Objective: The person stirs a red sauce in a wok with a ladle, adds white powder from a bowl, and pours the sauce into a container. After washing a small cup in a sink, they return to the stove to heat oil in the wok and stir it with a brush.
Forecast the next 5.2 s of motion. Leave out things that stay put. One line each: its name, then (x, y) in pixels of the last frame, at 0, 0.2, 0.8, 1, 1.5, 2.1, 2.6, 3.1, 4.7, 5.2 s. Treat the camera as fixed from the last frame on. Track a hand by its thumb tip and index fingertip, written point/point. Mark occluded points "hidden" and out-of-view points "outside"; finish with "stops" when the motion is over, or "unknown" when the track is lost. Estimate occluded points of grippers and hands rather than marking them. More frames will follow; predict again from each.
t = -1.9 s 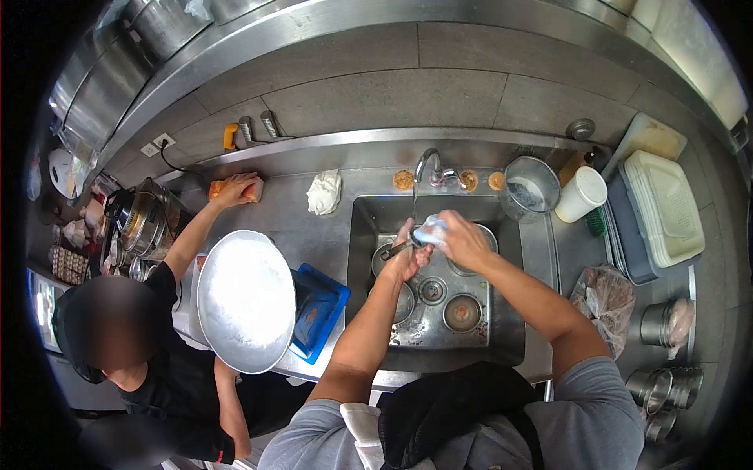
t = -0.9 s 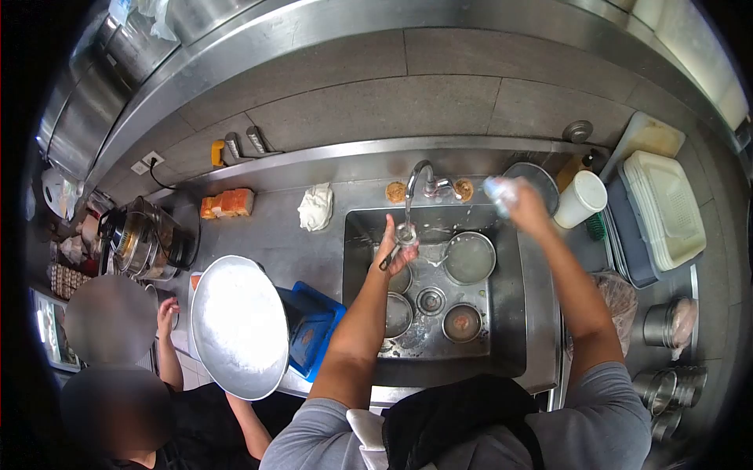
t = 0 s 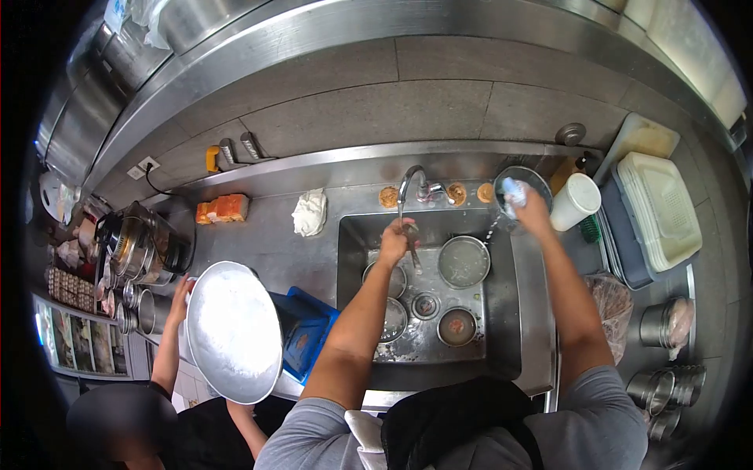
small steel measuring cup with handle: (409, 234) (411, 232) (412, 219) (413, 241) (399, 227) (388, 211) (404, 215) (410, 225) (404, 295) (437, 314)
left hand: (406, 230)/(412, 220) (406, 235)/(415, 220) (419, 226)/(398, 210) (412, 217)/(405, 212) (408, 221)/(413, 222) (404, 211)/(408, 206) (410, 226)/(405, 225) (413, 239)/(415, 217) (413, 297)/(408, 278) (441, 328)/(446, 313)
right hand: (503, 199)/(510, 184) (477, 202)/(487, 178) (403, 218)/(389, 218) (402, 230)/(399, 236) (405, 215)/(397, 219) (426, 214)/(406, 217) (407, 225)/(398, 228) (411, 224)/(407, 250) (454, 292)/(454, 283) (488, 455)/(494, 448)

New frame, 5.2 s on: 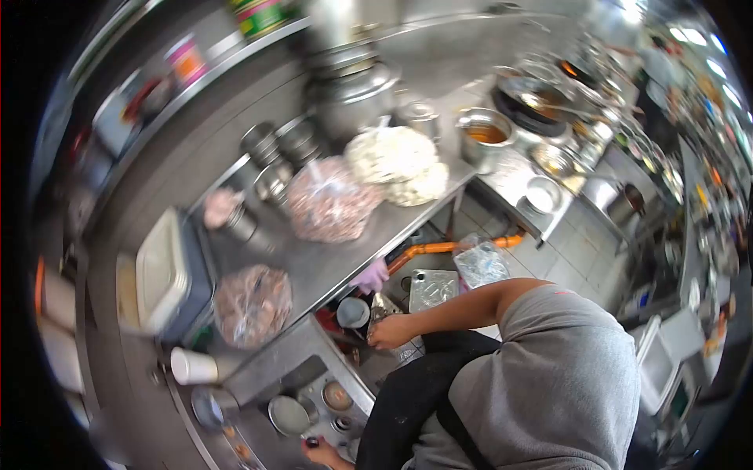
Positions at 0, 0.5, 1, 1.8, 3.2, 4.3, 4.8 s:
small steel measuring cup with handle: (312, 443) (499, 296) (661, 259) (672, 236) hidden hidden hidden
left hand: (321, 435)/(309, 436) (508, 298)/(500, 284) (635, 255)/(631, 245) (589, 226)/(586, 226) (598, 242)/(588, 241) (593, 190)/(590, 193) (600, 115)/(598, 115)
right hand: (380, 348)/(373, 344) (542, 300)/(535, 288) (664, 268)/(659, 271) (672, 242)/(669, 243) (633, 216)/(632, 221) (603, 155)/(604, 165) (598, 111)/(593, 113)

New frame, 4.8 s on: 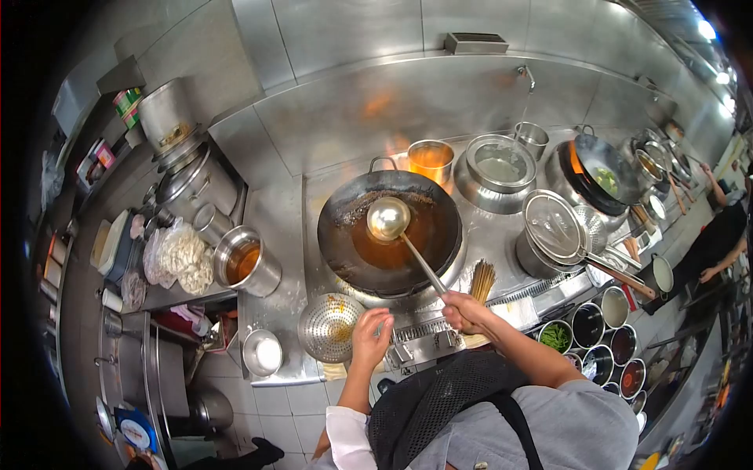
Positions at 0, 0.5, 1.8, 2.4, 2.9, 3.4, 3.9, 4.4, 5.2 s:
long steel ladle with wooden grip: (409, 246) (456, 168) (510, 170) (474, 223) (408, 256) (367, 271) (345, 273) (344, 291) (348, 288)
bamboo wok brush: (481, 286) (481, 286) (481, 286) (481, 286) (481, 286) (473, 295) (398, 254) (382, 252) (391, 245)
left hand: (391, 319)/(389, 316) (374, 337)/(372, 332) (400, 306)/(396, 293) (401, 300)/(396, 294) (392, 319)/(392, 303) (337, 323)/(329, 301) (320, 315)/(316, 295) (316, 335)/(315, 314) (322, 324)/(323, 306)
right hand: (448, 296)/(442, 292) (473, 194)/(475, 192) (519, 169)/(516, 174) (524, 261)/(503, 260) (425, 301)/(428, 292) (474, 304)/(484, 293) (411, 272)/(406, 253) (397, 249)/(383, 238) (408, 248)/(398, 242)

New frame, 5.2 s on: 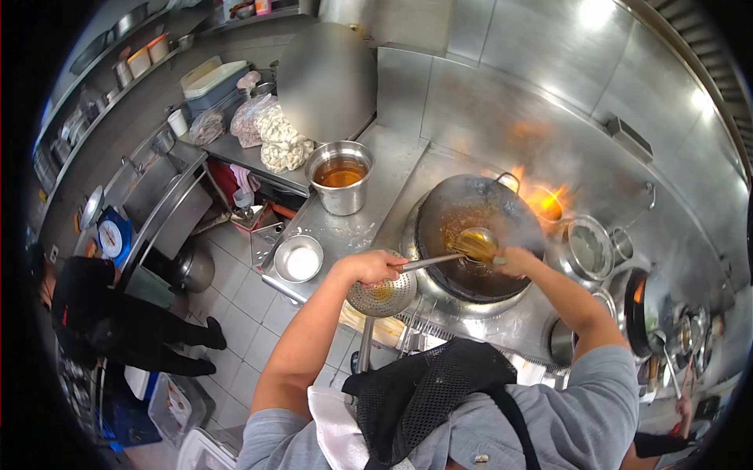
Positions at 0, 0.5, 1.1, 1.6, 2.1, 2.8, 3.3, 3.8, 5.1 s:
long steel ladle with wooden grip: (438, 260) (466, 259) (505, 258) (500, 248) (492, 257) (556, 351) (558, 350) (553, 309) (553, 309)
bamboo wok brush: (482, 250) (485, 250) (519, 248) (500, 245) (524, 248) (593, 344) (588, 356) (474, 244) (478, 259)
left hand: (400, 274)/(408, 259) (412, 280)/(416, 265) (424, 284)/(429, 264) (429, 274)/(443, 277) (436, 304)/(432, 300) (504, 386)/(501, 384) (517, 406)/(512, 392) (477, 300)/(477, 293) (475, 292)/(472, 292)
right hand: (502, 263)/(495, 252) (504, 261)/(506, 256) (520, 270)/(518, 255) (509, 284)/(514, 259) (520, 266)/(527, 251) (582, 370)/(599, 360) (574, 384)/(587, 373) (485, 255)/(487, 245) (491, 275)/(492, 262)

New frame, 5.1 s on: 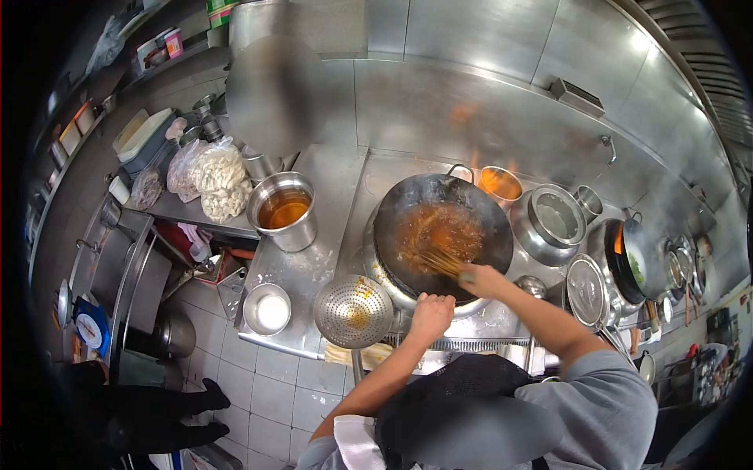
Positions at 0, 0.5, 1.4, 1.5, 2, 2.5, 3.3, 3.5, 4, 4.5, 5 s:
bamboo wok brush: (447, 266) (410, 243) (451, 241) (442, 227) (472, 208) (472, 283) (490, 348) (494, 355) (513, 354) (488, 330) (460, 315)
large black wok: (442, 239) (445, 237) (444, 238) (444, 237) (443, 237) (446, 240) (444, 248) (438, 255) (453, 265) (483, 267) (498, 267)
left hand: (453, 303)/(450, 303) (454, 301)/(454, 298) (455, 302)/(453, 302) (456, 302)/(453, 303) (454, 302)/(454, 301) (437, 310)/(439, 310) (397, 280)/(398, 299) (395, 292)/(396, 312) (424, 317)/(426, 337) (474, 310)/(472, 333) (487, 319)/(475, 340)
right hand: (465, 279)/(463, 264) (427, 250)/(429, 235) (462, 253)/(460, 240) (446, 241)/(448, 228) (481, 229)/(479, 213) (494, 292)/(489, 277) (494, 380)/(506, 365) (512, 382)/(512, 367) (545, 387)/(541, 367) (529, 361)/(520, 339) (497, 349)/(491, 327)

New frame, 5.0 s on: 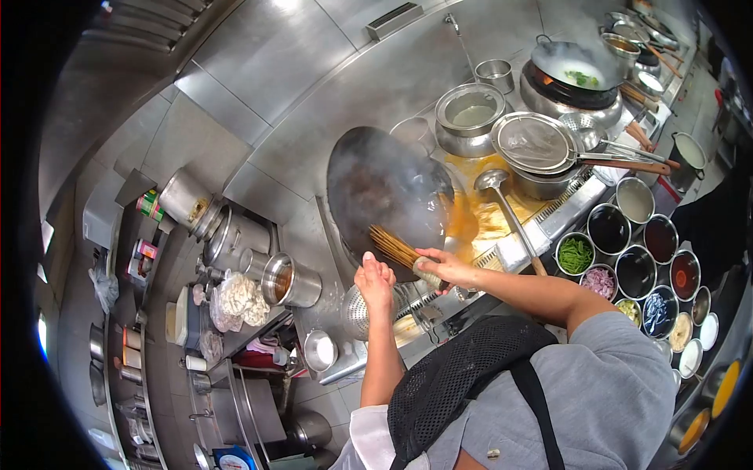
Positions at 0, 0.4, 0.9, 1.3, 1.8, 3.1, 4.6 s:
long steel ladle with wooden grip: (509, 213) (509, 213) (509, 213) (497, 185) (478, 117) stops
bamboo wok brush: (406, 256) (412, 244) (480, 254) stops
large black wok: (389, 204) (368, 221) (360, 227) (372, 211) (376, 205) stops
perforated steel skimmer: (371, 308) (371, 308) (371, 308) (371, 308) (371, 308) (334, 300) (369, 222)
left hand: (365, 251)/(376, 270) (335, 270)/(347, 285) (346, 276)/(354, 286) (373, 256)/(381, 263) (359, 335)/(360, 334) (372, 353)/(369, 347) (348, 249)/(348, 243)
right hand: (420, 263)/(418, 248) (415, 255)/(417, 242) (493, 273)/(495, 253) (507, 231)/(514, 219) (475, 114)/(469, 118) stops

